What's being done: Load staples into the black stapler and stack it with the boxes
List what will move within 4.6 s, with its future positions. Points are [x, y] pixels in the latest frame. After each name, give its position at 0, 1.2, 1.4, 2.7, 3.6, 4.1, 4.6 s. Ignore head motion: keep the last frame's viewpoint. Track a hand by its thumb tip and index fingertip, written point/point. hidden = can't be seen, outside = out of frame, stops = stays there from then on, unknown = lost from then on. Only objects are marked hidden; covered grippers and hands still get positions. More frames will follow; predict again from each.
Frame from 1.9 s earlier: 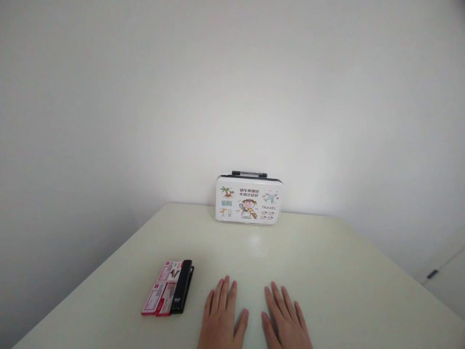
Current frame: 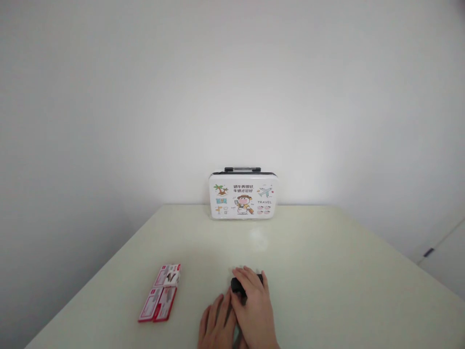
black stapler: [246, 285] [250, 275] [250, 275] [250, 275] [257, 286] [259, 287] [239, 293]
red and white staple box: [165, 304] [238, 317] [253, 306] [254, 318] stops
left hand: [233, 329]/[237, 299] [237, 330]/[242, 307] [236, 322]/[238, 302] [235, 304]/[236, 297] [238, 304]/[238, 290] stops
right hand: [237, 293]/[231, 271] [246, 306]/[250, 317] [262, 298]/[268, 307] [258, 334]/[252, 311] [249, 292]/[246, 288] [277, 282]/[276, 284] [244, 299]/[244, 294]

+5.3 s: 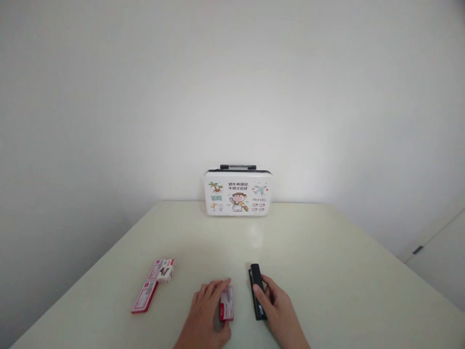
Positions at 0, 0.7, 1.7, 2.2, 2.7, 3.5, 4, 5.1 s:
black stapler: [257, 290] [244, 291] [245, 292] [245, 292] [245, 292] [246, 292] [247, 291] [242, 293]
pink-bordered staple box: [144, 297] [144, 297] [212, 304] [233, 302] [233, 302] hidden hidden hidden
pink-bordered staple box: [156, 269] [156, 269] [156, 269] [158, 269] [196, 304] [236, 300] [236, 300] [233, 301]
small white box with picture: [166, 269] [166, 269] [166, 269] [166, 269] [166, 269] [166, 269] [166, 269] [228, 273]
left hand: [217, 326]/[231, 283] [225, 324]/[233, 280] [210, 323]/[215, 291] [168, 269]/[176, 255] [191, 321]/[196, 285] [242, 326]/[237, 286] [200, 295]/[194, 268] [230, 276]/[228, 269]
right hand: [256, 286]/[255, 278] [243, 290]/[245, 279] [251, 288]/[250, 280] [252, 290]/[251, 280] [251, 291]/[249, 281] [236, 307]/[249, 278] [237, 312]/[253, 275] [238, 323]/[234, 297]

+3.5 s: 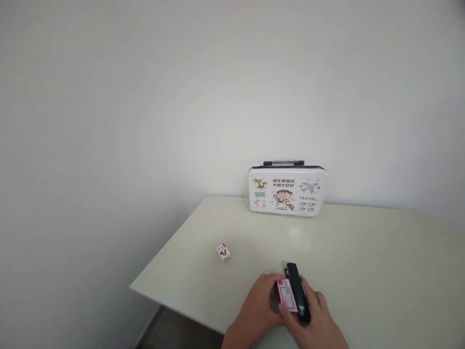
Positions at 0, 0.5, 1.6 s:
small white box with picture: [223, 252] [223, 252] [277, 267]
left hand: [295, 321]/[288, 281] [251, 280]/[244, 254] [279, 269]/[275, 263]
right hand: [288, 302]/[299, 277] [288, 306]/[305, 275] [290, 318]/[284, 291]

